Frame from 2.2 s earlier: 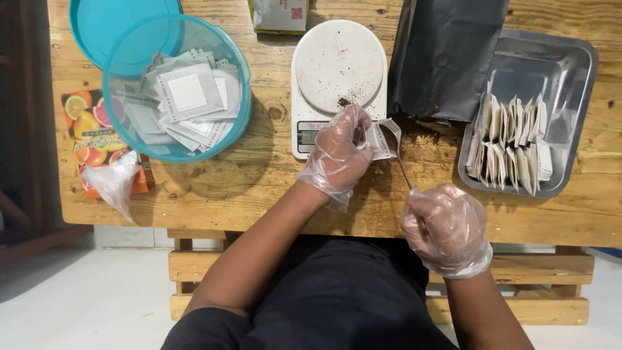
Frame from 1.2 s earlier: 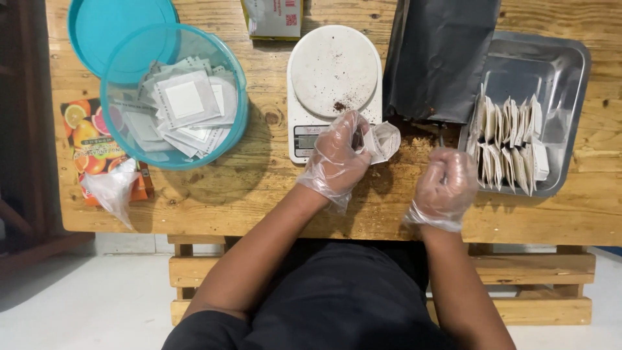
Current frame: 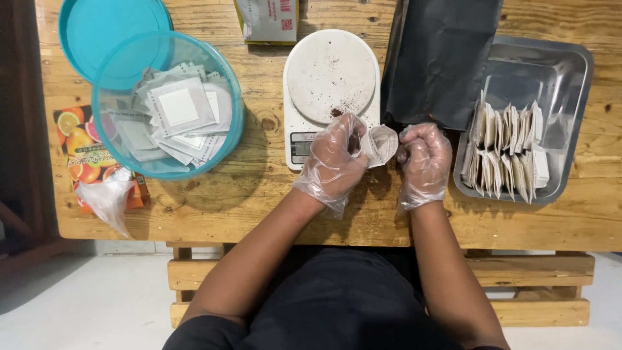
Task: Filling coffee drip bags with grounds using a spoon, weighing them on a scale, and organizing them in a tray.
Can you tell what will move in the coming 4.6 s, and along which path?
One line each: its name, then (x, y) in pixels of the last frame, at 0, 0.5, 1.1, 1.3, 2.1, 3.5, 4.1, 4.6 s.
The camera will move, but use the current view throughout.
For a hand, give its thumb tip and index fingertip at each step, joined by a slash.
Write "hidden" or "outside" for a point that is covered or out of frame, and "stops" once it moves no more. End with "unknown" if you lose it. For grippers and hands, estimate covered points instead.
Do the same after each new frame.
white paper coffee drip bag: (381, 145) (381, 152) (381, 150) (383, 153) (385, 152) (382, 149) (384, 151) (384, 157)
metal spoon: hidden (428, 158) (435, 177) (426, 182) (394, 167) (425, 149) (405, 140) (387, 133)
left hand: (361, 151)/(362, 132) (361, 160)/(363, 141) (360, 162)/(365, 142) (361, 160)/(367, 144) (368, 157)/(369, 140) (362, 153)/(367, 133) (367, 151)/(380, 131) (363, 153)/(376, 147)
right hand: (411, 141)/(404, 144) (443, 184)/(435, 189) (471, 223)/(459, 230) (464, 221)/(452, 232) (396, 186)/(388, 177) (421, 156)/(426, 146) (385, 163)/(395, 127) (370, 156)/(387, 139)

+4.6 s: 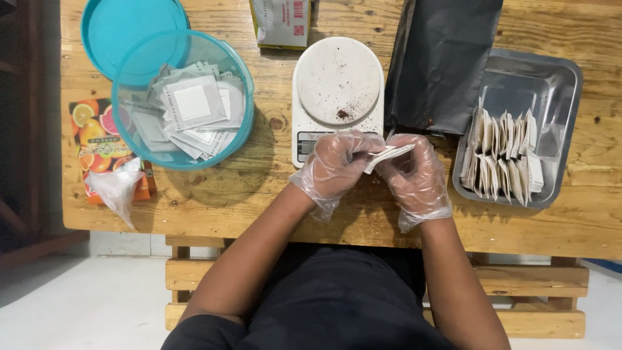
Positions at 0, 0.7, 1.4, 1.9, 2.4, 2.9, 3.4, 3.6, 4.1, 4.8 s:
white paper coffee drip bag: (387, 156) (381, 148) (385, 134) (392, 133) (394, 141) (385, 136) (344, 95) (336, 84) stops
left hand: (367, 150)/(380, 145) (367, 143)/(374, 144) (373, 146)/(374, 149) (380, 141)/(387, 131) (383, 123)/(383, 127) (370, 123)/(369, 124) (327, 94)/(328, 96) (324, 86)/(323, 90) (309, 79)/(309, 73) (307, 96)/(305, 88)
right hand: (373, 155)/(389, 139) (387, 150)/(395, 144) (369, 145)/(385, 136) (398, 139)/(401, 140) (400, 143)/(402, 141) (400, 135)/(401, 132) (362, 94)/(364, 93) (357, 81)/(359, 80) (374, 76)/(368, 73) (382, 86)/(378, 81)

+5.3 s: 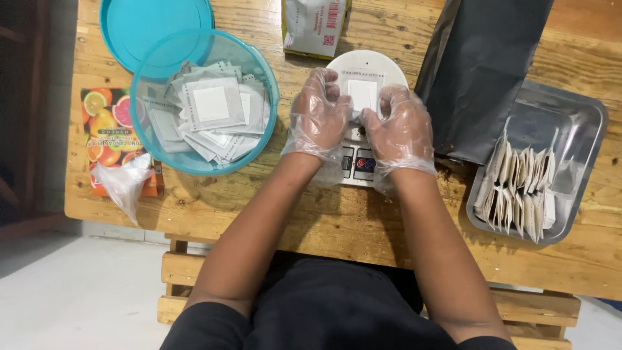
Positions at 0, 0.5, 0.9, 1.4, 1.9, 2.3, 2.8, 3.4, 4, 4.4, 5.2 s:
white paper coffee drip bag: (362, 95) (353, 85) (350, 83) (359, 83) (365, 91) (387, 102) (390, 109) (403, 136) (420, 159) (413, 165) (406, 174)
left hand: (346, 100)/(335, 78) (336, 89)/(338, 90) (334, 89)/(336, 88) (346, 87)/(347, 89) (351, 96)/(353, 99) (368, 112)/(370, 116) (374, 122)/(382, 125) (399, 144)/(407, 111) (396, 157)/(418, 145) (399, 160)/(403, 152) (389, 174)/(396, 164)
right hand: (370, 110)/(381, 99) (371, 156)/(385, 122) (361, 157)/(380, 121) (338, 171)/(347, 124) (381, 133)/(389, 117) (374, 119)/(399, 98) (387, 130)/(402, 105) (394, 148)/(415, 124) (416, 168)/(437, 145) (436, 175)/(440, 164) (417, 169)/(419, 176)

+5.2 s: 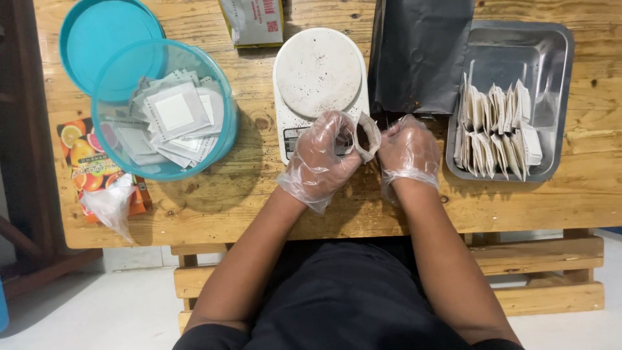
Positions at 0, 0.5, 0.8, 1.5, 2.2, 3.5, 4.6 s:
white paper coffee drip bag: (365, 136) (370, 133) (373, 131) (368, 132) (366, 125) (373, 126) (364, 130)
metal spoon: hidden (419, 125) (401, 138) (408, 159) (396, 153) (405, 126) hidden
left hand: (351, 141)/(354, 128) (349, 139)/(355, 126) (352, 138)/(356, 126) (348, 135)/(348, 124) (358, 134)/(347, 123) (356, 137)/(352, 115) (347, 130)/(362, 121)
right hand: (392, 135)/(396, 142) (418, 142)/(421, 138) (402, 157)/(404, 156) (426, 181)/(423, 173) (420, 179)/(419, 182) (412, 137)/(412, 133) (361, 130)/(374, 118)

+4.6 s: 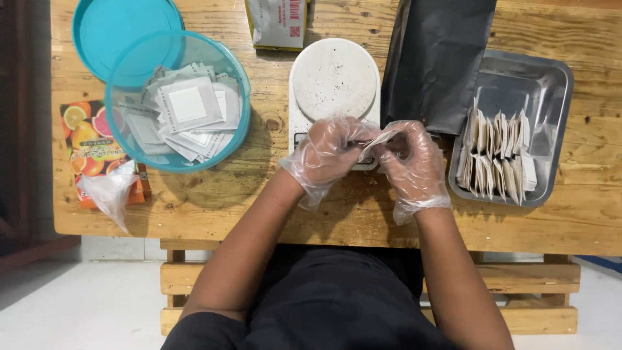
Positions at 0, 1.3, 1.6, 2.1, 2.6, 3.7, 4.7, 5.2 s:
white paper coffee drip bag: (377, 143) (339, 82) (332, 82) (331, 84) (331, 84) (334, 79) (352, 113) (369, 129)
left hand: (360, 141)/(375, 134) (323, 84)/(324, 81) (320, 86)/(318, 84) (313, 80)/(310, 76) (308, 87)/(303, 80) (326, 88)/(324, 81) (353, 124)/(356, 88) (348, 131)/(362, 108)
right hand: (373, 142)/(387, 132) (356, 87)/(356, 88) (348, 84)/(351, 82) (366, 79)/(362, 73) (367, 85)/(369, 75) (332, 94)/(344, 84) (358, 124)/(362, 97) (382, 147)/(384, 115)

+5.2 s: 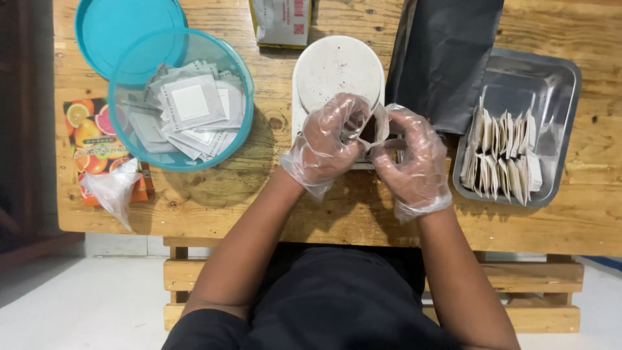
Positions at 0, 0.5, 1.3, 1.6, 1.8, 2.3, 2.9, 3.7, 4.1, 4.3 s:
white paper coffee drip bag: (374, 126) (382, 135) (385, 136) (385, 136) (381, 132) (381, 129) (364, 113) (353, 81) (353, 100) (362, 106)
metal spoon: hidden (400, 137) (431, 164) (403, 167) (389, 163) (403, 161) (412, 158) (384, 111) (426, 176) (429, 163)
left hand: (352, 128)/(367, 105) (362, 142)/(367, 124) (373, 139)/(368, 125) (371, 139)/(365, 126) (370, 137)/(363, 122) (361, 137)/(360, 119) (345, 122)/(344, 102) (348, 86)/(332, 80) (335, 108)/(336, 93) (341, 116)/(345, 99)
right hand: (387, 145)/(390, 112) (399, 157)/(408, 156) (428, 190)/(431, 183) (403, 192)/(404, 186) (391, 187)/(390, 182) (416, 188)/(411, 182) (438, 191)/(432, 191) (399, 148)/(396, 154) (461, 206)/(452, 207) (460, 187)/(442, 182)

